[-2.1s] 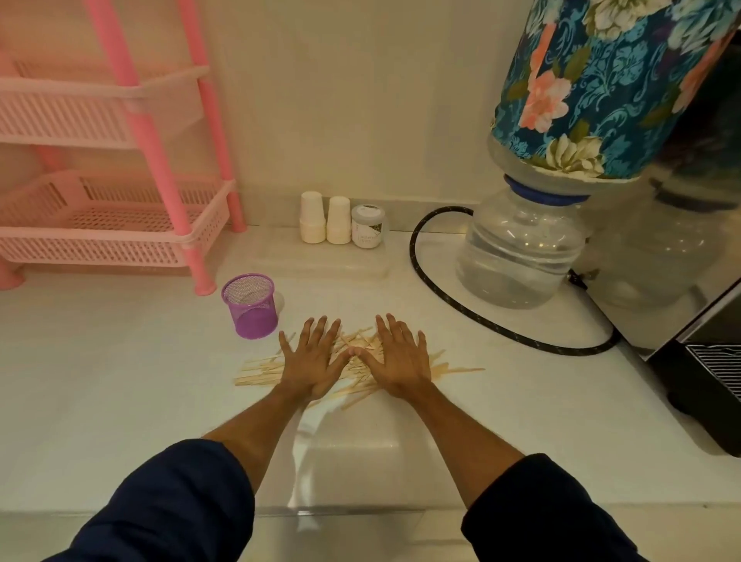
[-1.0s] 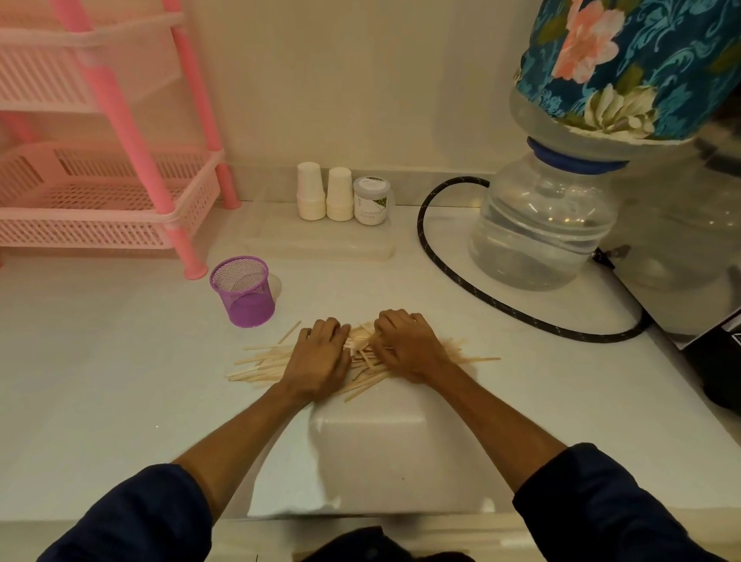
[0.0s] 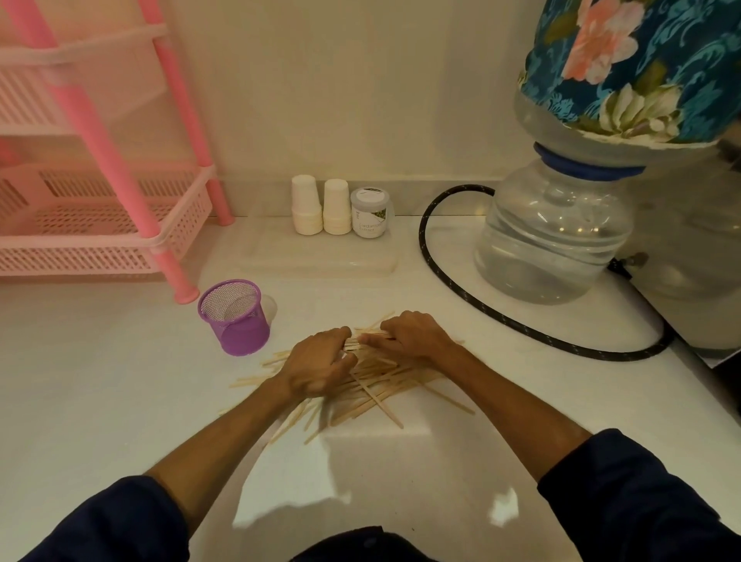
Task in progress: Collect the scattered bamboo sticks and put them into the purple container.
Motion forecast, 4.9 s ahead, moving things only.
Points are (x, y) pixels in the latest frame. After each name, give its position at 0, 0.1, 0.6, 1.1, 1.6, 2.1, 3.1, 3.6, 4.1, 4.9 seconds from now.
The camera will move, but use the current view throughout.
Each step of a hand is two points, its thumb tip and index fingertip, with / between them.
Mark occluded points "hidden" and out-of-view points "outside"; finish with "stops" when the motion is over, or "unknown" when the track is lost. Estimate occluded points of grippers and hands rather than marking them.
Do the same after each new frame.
bunch of bamboo sticks: (336, 353) (336, 352) (340, 352) (346, 338) (346, 335) (348, 329) (345, 322) (302, 259) (180, 212) (202, 272)
bunch of bamboo sticks: (384, 342) (384, 342) (384, 342) (384, 336) (387, 332) (387, 325) (392, 318) (413, 266) (296, 214) (256, 262)
left hand: (354, 352)/(345, 352) (362, 355)/(357, 349) (368, 348)/(367, 347) (350, 341)/(350, 350) (347, 340)/(344, 349) (350, 336)/(350, 344) (363, 322)/(342, 330) (326, 248)/(305, 276) (189, 177)/(177, 211) (208, 257)/(230, 286)
right hand: (360, 336)/(403, 344) (360, 331)/(399, 348) (355, 327)/(397, 343) (366, 361)/(394, 346) (396, 339)/(398, 334) (378, 331)/(386, 321) (384, 323)/(402, 323) (385, 255)/(403, 276) (282, 174)/(286, 206) (232, 241)/(221, 270)

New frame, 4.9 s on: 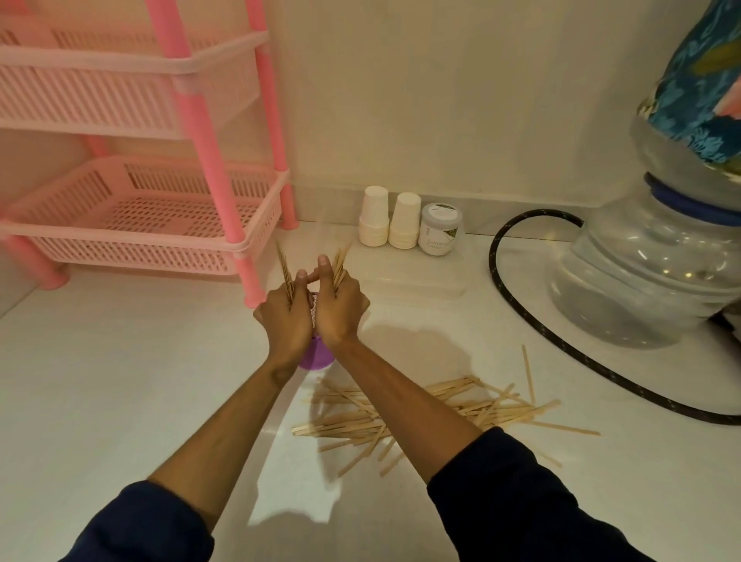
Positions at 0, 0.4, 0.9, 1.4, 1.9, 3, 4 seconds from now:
bunch of bamboo sticks: (288, 284) (299, 308) (306, 313) (314, 318) stops
bunch of bamboo sticks: (336, 276) (322, 307) (321, 311) stops
bunch of bamboo sticks: hidden hidden hidden (377, 415) (382, 406) (385, 346) (267, 233)
bunch of bamboo sticks: hidden hidden hidden (437, 405) (444, 402) (483, 347) (360, 253)
left hand: (298, 271)/(315, 301) (302, 280)/(315, 299) (323, 279)/(325, 285) (417, 436)/(389, 377) (401, 409)/(396, 405) (401, 343)/(383, 369) (268, 185)/(299, 212)
right hand: (323, 257)/(305, 283) (311, 259)/(304, 275) (372, 275)/(364, 287) (439, 419)/(429, 372) (440, 406)/(442, 390) (461, 343)/(499, 370) (357, 208)/(353, 247)

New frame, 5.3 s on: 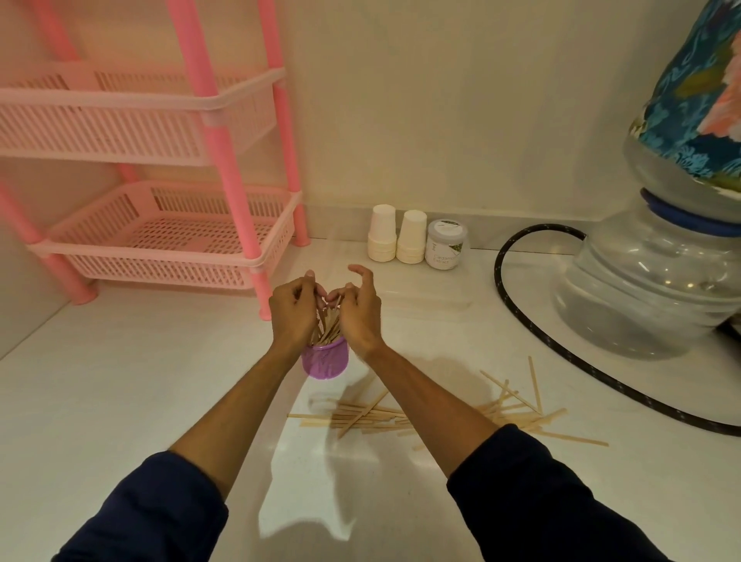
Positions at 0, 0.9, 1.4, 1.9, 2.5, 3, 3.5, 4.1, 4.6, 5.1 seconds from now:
bunch of bamboo sticks: hidden (362, 418) (397, 418) (416, 418) (424, 419) (419, 419) (419, 420) (417, 404) (420, 320) (324, 249)
bunch of bamboo sticks: hidden (469, 416) (484, 414) (479, 419) (479, 421) (485, 427) (480, 429) (487, 418) (508, 352) (421, 275)
left hand: (307, 272)/(326, 296) (416, 433)/(374, 379) (420, 426)/(406, 407) (432, 426)/(430, 410) (427, 420)/(426, 424) (426, 413)/(423, 412) (425, 418)/(419, 421) (421, 405)/(415, 409) (417, 329)/(423, 323) (320, 241)/(328, 230)
right hand: (352, 288)/(346, 271) (455, 384)/(463, 353) (491, 427)/(483, 399) (468, 436)/(470, 411) (465, 446)/(468, 402) (464, 453)/(485, 400) (478, 434)/(485, 429) (497, 422)/(493, 423) (504, 344)/(496, 338) (425, 267)/(420, 260)

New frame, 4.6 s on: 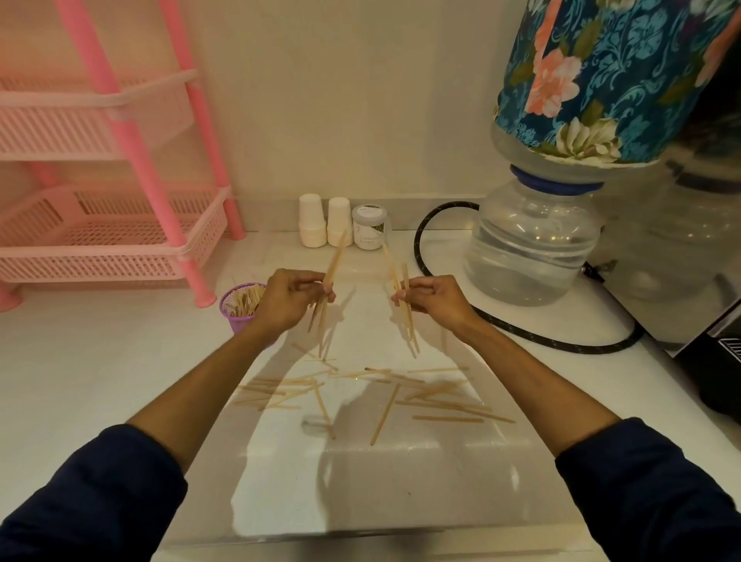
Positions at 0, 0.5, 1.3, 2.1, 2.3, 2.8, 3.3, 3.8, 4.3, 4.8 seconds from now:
bunch of bamboo sticks: (328, 282) (229, 222) (227, 268) (246, 297) (247, 302) hidden hidden hidden hidden hidden
bunch of bamboo sticks: (404, 301) (323, 242) (260, 271) (258, 294) (259, 295) hidden hidden hidden hidden hidden
bunch of bamboo sticks: hidden hidden hidden hidden hidden (287, 383) (287, 383) (296, 383) (299, 381) (312, 388)
bunch of bamboo sticks: hidden hidden hidden hidden hidden hidden (427, 388) (427, 388) (419, 379) (404, 381)
left hand: (324, 288)/(330, 284) (226, 216)/(232, 206) (225, 275)/(232, 269) (237, 264)/(249, 265) (245, 255)/(264, 261) (282, 274)/(277, 261) (305, 348)/(303, 325) (321, 405)/(321, 355) (305, 409)/(306, 365) (309, 387)/(318, 379)
right hand: (399, 295)/(394, 291) (325, 233)/(322, 230) (252, 265)/(254, 268) (256, 262)/(253, 267) (269, 257)/(262, 257) (315, 274)/(309, 266) (412, 343)/(408, 325) (435, 348)/(431, 341) (414, 396)/(418, 361) (410, 380)/(404, 371)

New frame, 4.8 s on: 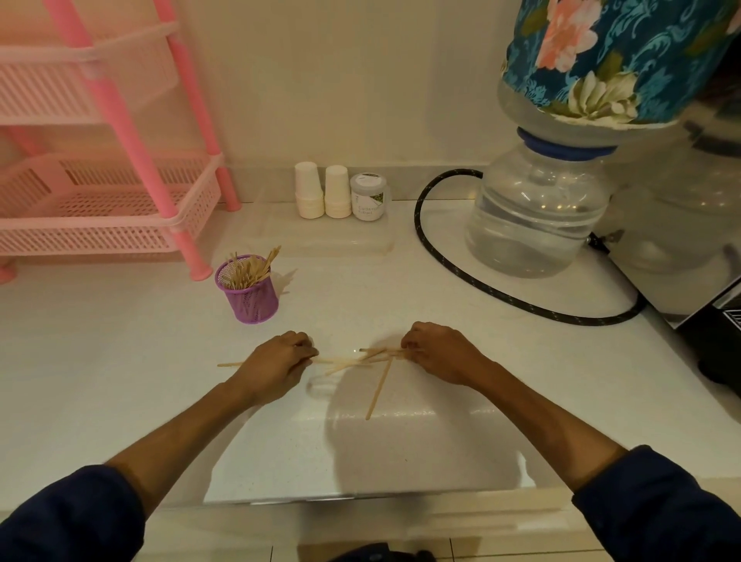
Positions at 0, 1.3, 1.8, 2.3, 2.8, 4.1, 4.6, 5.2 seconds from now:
bunch of bamboo sticks: (310, 360) (315, 343) (270, 247) (207, 212) (223, 238) (239, 270) hidden hidden
bunch of bamboo sticks: (403, 353) (403, 329) (396, 272) (286, 197) (247, 233) (255, 265) hidden hidden
bunch of bamboo sticks: hidden hidden (256, 383) (256, 383) (256, 383) (256, 383) (264, 381) (283, 371)
bunch of bamboo sticks: hidden (452, 370) (452, 370) hidden hidden hidden hidden (414, 351)
left hand: (307, 359)/(316, 352) (308, 338)/(306, 348) (267, 242)/(271, 235) (203, 217)/(207, 206) (223, 246)/(229, 238) (243, 256)/(245, 239) (269, 385)/(262, 365) (281, 375)/(295, 366)
right hand: (409, 353)/(403, 344) (408, 333)/(406, 332) (398, 241)/(398, 233) (281, 196)/(286, 193) (247, 231)/(248, 228) (284, 252)/(285, 246) (392, 327)/(391, 307) (405, 344)/(403, 344)

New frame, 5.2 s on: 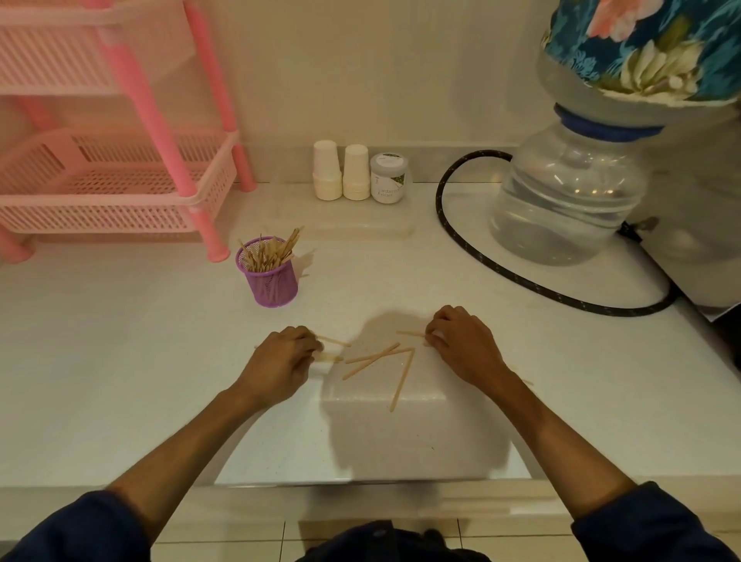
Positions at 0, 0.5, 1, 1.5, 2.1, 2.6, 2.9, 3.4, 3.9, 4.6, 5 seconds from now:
bunch of bamboo sticks: (307, 356) (309, 354) (315, 354) (319, 347) (320, 341) (360, 353) (363, 353) (361, 357) (368, 355) (342, 342) (331, 350)
bunch of bamboo sticks: (440, 338) (462, 347) (447, 348) (438, 343) (435, 334) (431, 338) (421, 326) (416, 329) (427, 333) (461, 351) (464, 354)
left hand: (305, 359)/(319, 351) (310, 364)/(318, 332) (314, 350)/(321, 349) (327, 349)/(322, 348) (328, 344)/(328, 343) (371, 348)/(381, 345) (374, 345)/(377, 339) (368, 348)/(369, 349) (369, 348)/(369, 350) (351, 336)/(337, 335) (333, 352)/(326, 337)
right hand: (431, 332)/(428, 331) (471, 355)/(462, 338) (455, 344)/(451, 347) (450, 349)/(452, 347) (439, 337)/(438, 333) (432, 334)/(426, 319) (426, 321)/(415, 318) (414, 319)/(416, 321) (426, 331)/(427, 323) (469, 340)/(463, 345) (470, 356)/(463, 341)

